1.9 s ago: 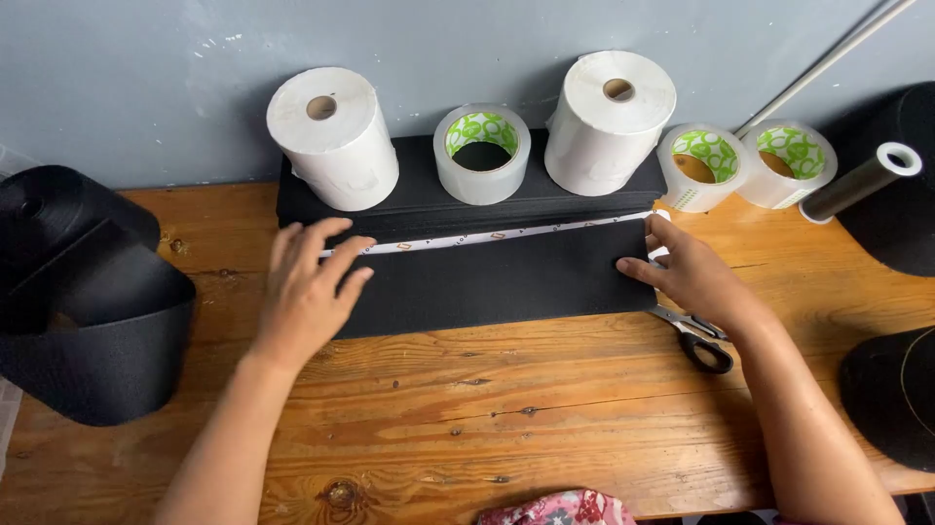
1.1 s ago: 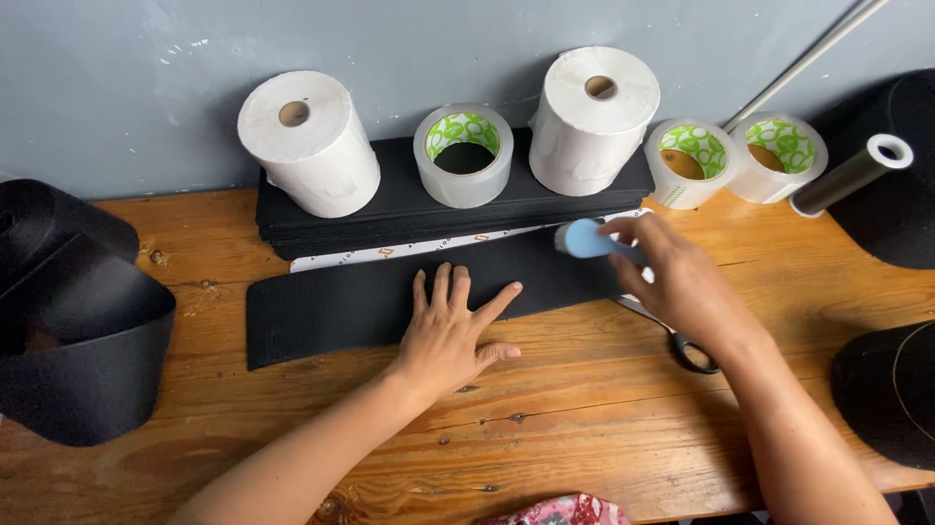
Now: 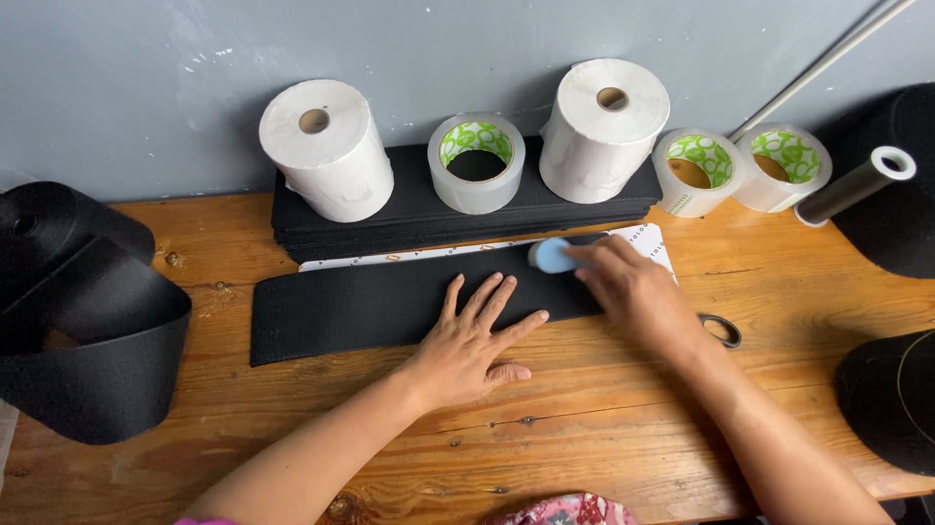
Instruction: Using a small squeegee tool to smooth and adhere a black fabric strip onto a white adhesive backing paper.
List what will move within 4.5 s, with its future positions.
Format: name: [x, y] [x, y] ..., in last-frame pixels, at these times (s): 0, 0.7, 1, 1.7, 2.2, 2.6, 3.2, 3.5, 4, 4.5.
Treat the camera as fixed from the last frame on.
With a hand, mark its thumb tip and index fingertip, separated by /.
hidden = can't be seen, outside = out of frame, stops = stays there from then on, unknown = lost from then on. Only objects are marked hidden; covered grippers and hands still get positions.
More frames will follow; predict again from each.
light blue brush: [570, 258] [572, 250] [592, 273] [661, 239] [667, 257] [670, 246] [717, 327] [738, 291] [575, 256] [576, 257]
black-handled scissors: [713, 330] [713, 330] [713, 330] [713, 330] [713, 330] [713, 330] [716, 349] [802, 351] stops
right hand: [578, 273]/[565, 254] [588, 261]/[571, 255] [593, 271]/[594, 262] [654, 241]/[661, 227] [656, 252]/[673, 248] [655, 260]/[672, 244] [723, 351]/[743, 345] [713, 322]/[764, 306] [577, 263]/[594, 256] [577, 264]/[596, 261]

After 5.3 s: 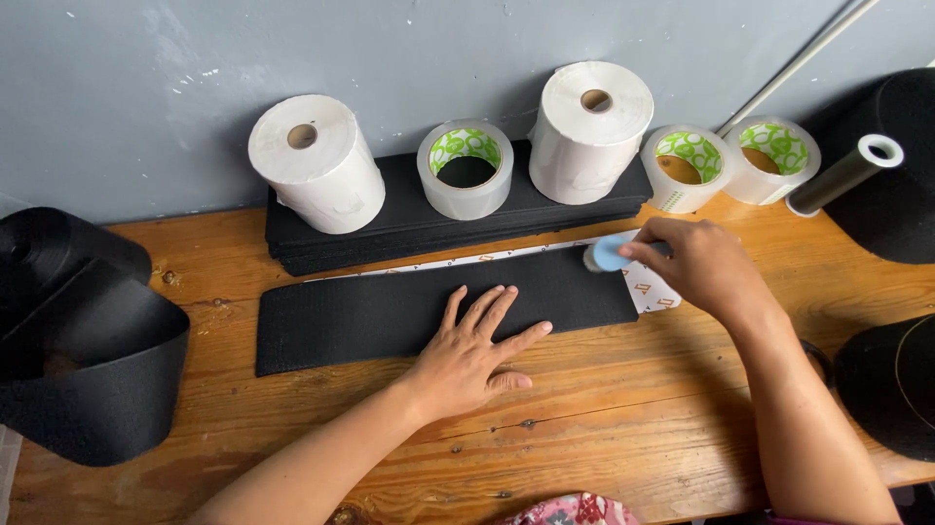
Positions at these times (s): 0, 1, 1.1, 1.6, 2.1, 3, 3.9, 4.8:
black fabric strip: [446, 309] [443, 309] [443, 309] [443, 311] [443, 312] [443, 309] [450, 309] [469, 306]
light blue brush: [625, 252] [644, 299] [656, 291] [627, 245] [620, 253] [673, 226] [628, 243] [565, 273]
right hand: [622, 250]/[643, 257] [636, 300]/[657, 308] [645, 290]/[677, 295] [629, 247]/[641, 246] [623, 258]/[636, 256] [674, 230]/[697, 228] [629, 251]/[647, 250] [573, 283]/[579, 271]

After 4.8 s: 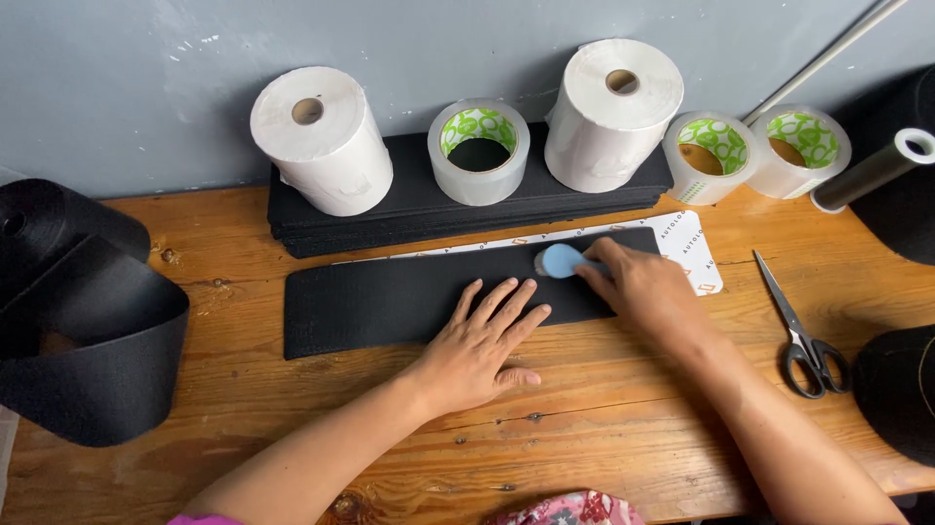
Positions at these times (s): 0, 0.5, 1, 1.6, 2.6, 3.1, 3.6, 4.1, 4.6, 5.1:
black fabric strip: [476, 293] [479, 290] [487, 286] [488, 286] [488, 286] [490, 286] [489, 284] [498, 283] [533, 296] [544, 287]
light blue brush: [577, 262] [567, 265] [566, 257] [596, 233] [669, 235] [610, 287] [587, 279] [601, 256] [551, 275] [531, 282]
left hand: [540, 384]/[548, 309] [540, 383]/[546, 309] [540, 381]/[548, 308] [540, 382]/[548, 311] [539, 377]/[548, 308] [539, 378]/[548, 309] [538, 380]/[547, 309] [538, 378]/[547, 309] [555, 420]/[565, 337] [556, 422]/[570, 337]
right hand: [585, 272]/[592, 261] [573, 273]/[578, 262] [574, 267]/[581, 255] [603, 247]/[609, 235] [668, 235]/[694, 239] [605, 286]/[623, 283] [586, 276]/[596, 272] [608, 258]/[619, 254] [557, 283]/[562, 273] [543, 291]/[538, 277]

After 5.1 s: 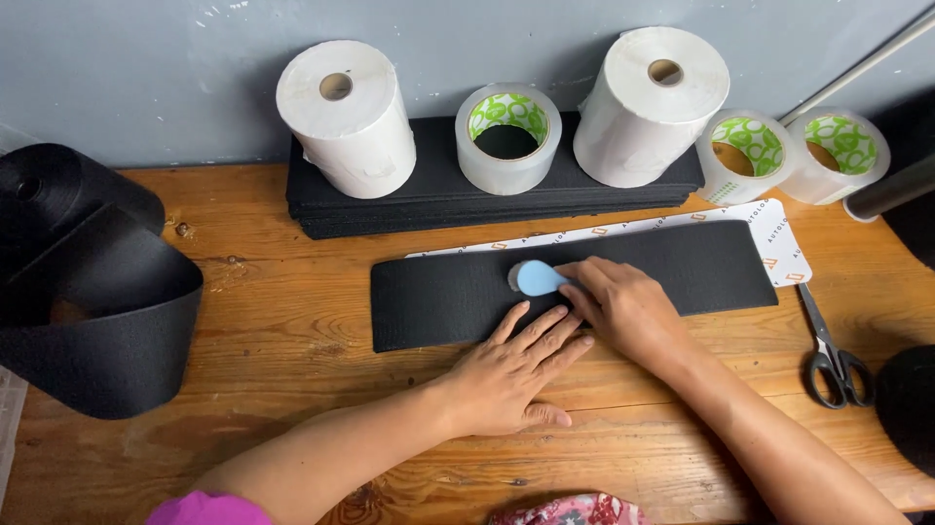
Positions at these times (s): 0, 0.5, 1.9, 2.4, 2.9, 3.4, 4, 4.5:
black fabric strip: [567, 284] [572, 285] [580, 274] [590, 276] [592, 278] [594, 278] stops
light blue brush: [554, 279] [559, 270] [504, 261] [478, 285] [463, 272] [452, 262] [419, 284] [417, 308]
left hand: [573, 422]/[591, 337] [576, 418]/[581, 328] [576, 414]/[570, 316] [575, 420]/[552, 320] [575, 417]/[560, 318] [574, 418]/[561, 322] [574, 419]/[559, 304] [573, 418]/[562, 306]
right hand: [565, 288]/[561, 274] [570, 281]/[567, 265] [516, 268]/[518, 256] [490, 293]/[489, 280] [472, 278]/[477, 267] [462, 269]/[462, 256] [430, 288]/[427, 270] [425, 310]/[424, 296]

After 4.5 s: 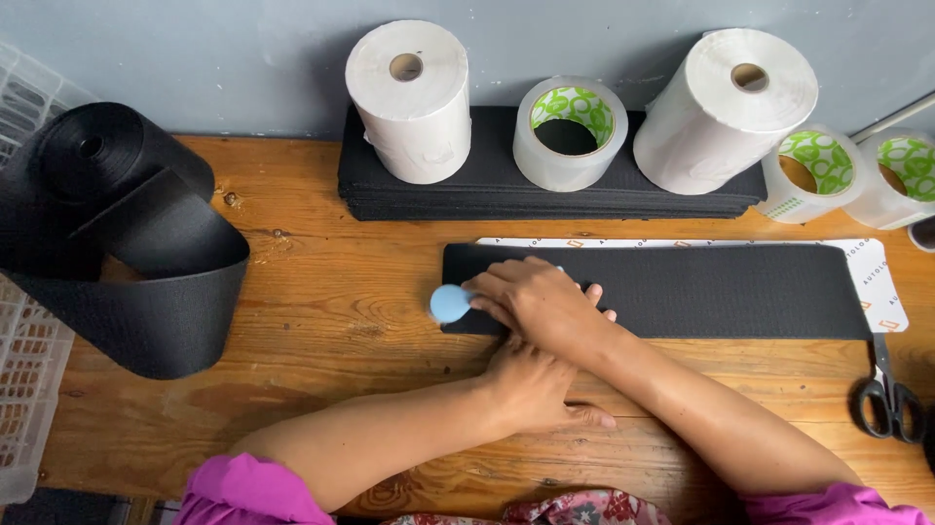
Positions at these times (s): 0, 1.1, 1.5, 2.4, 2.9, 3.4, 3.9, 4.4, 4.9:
black fabric strip: [650, 290] [651, 291] [652, 295] [651, 284] [652, 283] [653, 285] [644, 285] [634, 279] [634, 279]
light blue brush: [463, 300] [555, 240] [626, 251] [629, 255] [543, 294] [591, 290] [623, 353] [596, 275] [582, 263]
left hand: [610, 426]/[608, 311] [614, 428]/[612, 311] [614, 413]/[614, 313] [465, 291]/[490, 263] [469, 291]/[499, 265] [465, 288]/[499, 262] [504, 308]/[507, 259] stops
right hand: [472, 302]/[469, 289] [566, 250]/[565, 232] [635, 260]/[634, 245] [641, 263]/[640, 253] [548, 297]/[544, 292] [599, 291]/[593, 283] [619, 352]/[612, 350] [603, 280]/[596, 268] [592, 273]/[584, 256]

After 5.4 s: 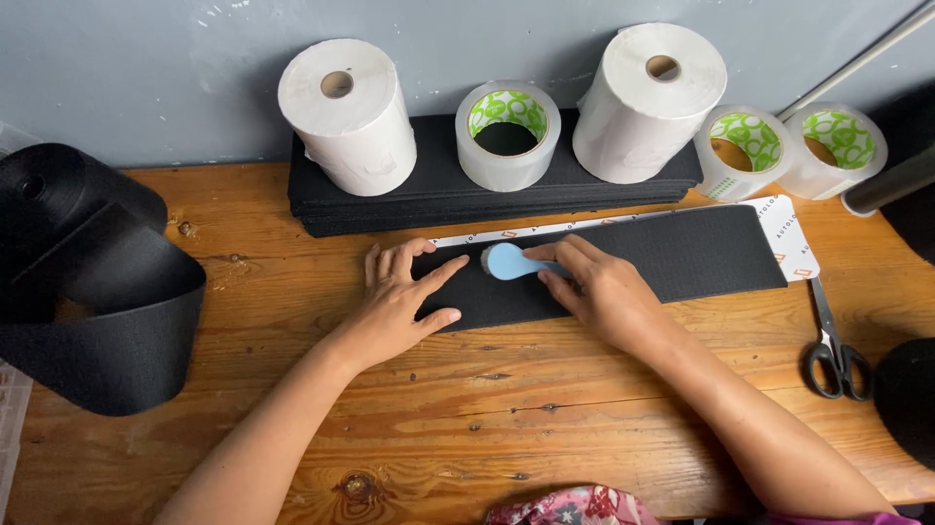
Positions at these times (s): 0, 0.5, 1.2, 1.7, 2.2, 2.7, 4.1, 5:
black fabric strip: [584, 270] [584, 270] [583, 269] [563, 269] [539, 278] [537, 279] [502, 285] [503, 283]
light blue brush: [526, 262] [521, 269] [528, 377] [527, 292] [654, 228] [599, 258] [687, 232] [743, 233]
left hand: [458, 313]/[462, 259] [459, 312]/[463, 261] [457, 307]/[463, 260] [461, 306]/[477, 256] [445, 322]/[459, 268] [441, 322]/[454, 263] [418, 316]/[422, 272] [420, 317]/[422, 273]
right hand: [540, 274]/[529, 258] [534, 279]/[525, 265] [535, 377]/[512, 367] [534, 294]/[535, 289] [668, 238]/[663, 221] [612, 265]/[605, 247] [701, 234]/[689, 227] [750, 230]/[759, 236]

